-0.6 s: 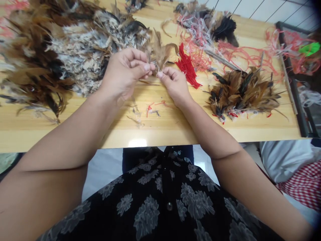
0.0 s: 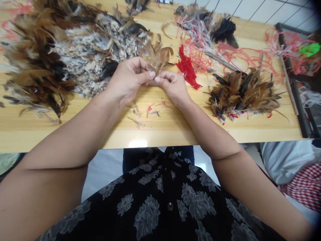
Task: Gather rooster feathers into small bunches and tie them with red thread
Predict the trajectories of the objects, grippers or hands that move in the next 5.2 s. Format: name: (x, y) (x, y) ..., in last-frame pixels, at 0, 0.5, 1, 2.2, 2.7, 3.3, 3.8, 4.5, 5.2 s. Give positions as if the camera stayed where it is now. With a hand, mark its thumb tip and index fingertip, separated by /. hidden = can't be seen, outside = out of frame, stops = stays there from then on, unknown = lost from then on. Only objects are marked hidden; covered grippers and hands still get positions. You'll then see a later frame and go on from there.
small bunch of brown feathers: (158, 59) (155, 60) (153, 59) (152, 59) (156, 59) (167, 53) (165, 54) (158, 57) (168, 52)
left hand: (165, 74)/(145, 72) (165, 76)/(151, 74) (160, 68)/(148, 73) (160, 65)/(146, 70) (168, 71)/(152, 73) (150, 79)/(146, 78) (158, 55)/(144, 64) (169, 68)/(152, 69) (153, 74)/(148, 72)
right hand: (142, 76)/(157, 83) (139, 81)/(156, 86) (140, 79)/(154, 83) (147, 74)/(153, 80) (144, 79)/(154, 85) (154, 58)/(161, 77) (153, 64)/(159, 78) (143, 75)/(160, 85) (155, 59)/(160, 77)

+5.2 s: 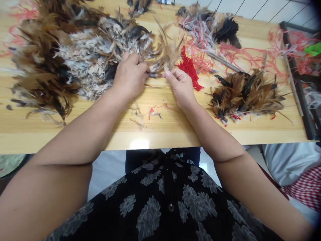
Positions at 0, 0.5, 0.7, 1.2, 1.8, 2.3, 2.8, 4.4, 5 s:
small bunch of brown feathers: (170, 54) (168, 54) (167, 56) (160, 60) (162, 60) (163, 57) (162, 60) (159, 61) (171, 53)
left hand: (155, 75)/(150, 74) (153, 67)/(143, 72) (159, 70)/(144, 72) (162, 78)/(148, 76) (166, 76)/(153, 74) (157, 71)/(149, 64) (169, 74)/(156, 66) (166, 75)/(144, 74) (141, 78)/(143, 81)
right hand: (157, 61)/(162, 78) (156, 66)/(160, 80) (154, 67)/(161, 80) (146, 74)/(161, 84) (146, 74)/(159, 84) (151, 68)/(159, 81) unknown

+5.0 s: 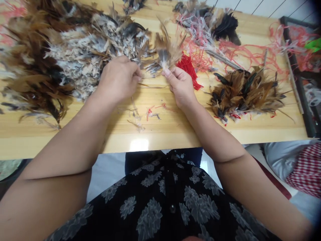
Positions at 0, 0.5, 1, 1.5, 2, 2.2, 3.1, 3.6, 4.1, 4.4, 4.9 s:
small bunch of brown feathers: (169, 51) (169, 50) (168, 51) (169, 52) (168, 52) (167, 53) (157, 57) (172, 49) (169, 50) (169, 51) (167, 52)
left hand: (138, 78)/(140, 80) (136, 80)/(136, 79) (152, 85)/(152, 87) (155, 85)/(156, 85) (153, 82)/(153, 84) (155, 78)/(153, 81) (150, 74)/(151, 76) (132, 65)/(138, 68) (152, 76)/(141, 77) (148, 67)/(135, 67) (162, 80)/(150, 80)
right hand: (157, 57)/(160, 76) (157, 58)/(161, 78) (157, 60)/(162, 78) (158, 63)/(164, 78) (157, 63)/(166, 80) (156, 63)/(163, 80) (147, 71)/(163, 84) (161, 60)/(165, 76) (160, 64)/(163, 78) (157, 65)/(163, 78) (156, 66)/(162, 80)

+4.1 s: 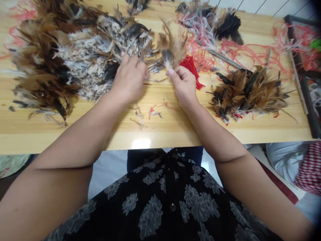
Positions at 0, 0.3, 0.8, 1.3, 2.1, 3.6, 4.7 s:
small bunch of brown feathers: (172, 50) (171, 51) (169, 52) (161, 56) (161, 57) (176, 50) (160, 59)
left hand: (154, 75)/(144, 77) (151, 67)/(138, 67) (164, 79)/(152, 80) (162, 79)/(148, 73) (160, 75)/(146, 69) (158, 74)/(142, 71) unknown
right hand: (162, 63)/(165, 78) (159, 65)/(165, 78) (158, 66)/(164, 80) (151, 70)/(163, 83) (149, 73)/(163, 83) (163, 61)/(167, 75) (147, 75)/(161, 85)

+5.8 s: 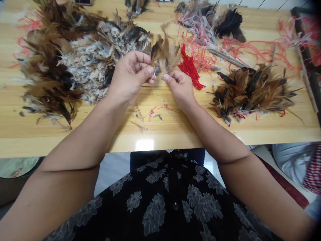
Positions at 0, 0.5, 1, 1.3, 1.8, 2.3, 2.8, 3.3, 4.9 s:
small bunch of brown feathers: (169, 56) (163, 58) (163, 59) (162, 58) (161, 60) (159, 59) (161, 59) (159, 60) (205, 23)
long dark feather: (155, 52) hidden hidden hidden (140, 51) (145, 50) (156, 49) hidden hidden
left hand: (154, 72)/(146, 63) (160, 74)/(149, 73) (159, 68)/(152, 74) (165, 76)/(147, 76) (165, 74)/(148, 73) (155, 77)/(149, 69) (168, 74)/(153, 78) (163, 81)/(157, 78) (158, 65)/(149, 66)
right hand: (154, 68)/(166, 83) (148, 72)/(165, 85) (150, 72)/(164, 84) (150, 72)/(164, 84) (147, 75)/(163, 86) (145, 77)/(163, 87) (147, 80)/(156, 88) (144, 86)/(156, 90) (180, 44)/(180, 66)

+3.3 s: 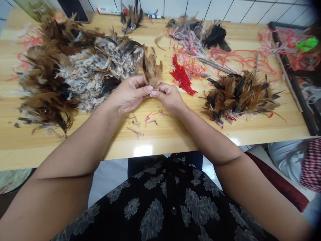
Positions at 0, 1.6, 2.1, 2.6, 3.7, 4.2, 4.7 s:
small bunch of brown feathers: (152, 70) (192, 38) (203, 32) (215, 26) (190, 41) (186, 43) (182, 45)
piece of red thread: hidden hidden hidden hidden (169, 54) (170, 54) (173, 63)
left hand: (156, 89)/(151, 86) (151, 74)/(143, 75) (164, 78)/(163, 77) unknown
right hand: (139, 93)/(151, 96) (171, 56)/(172, 74) unknown

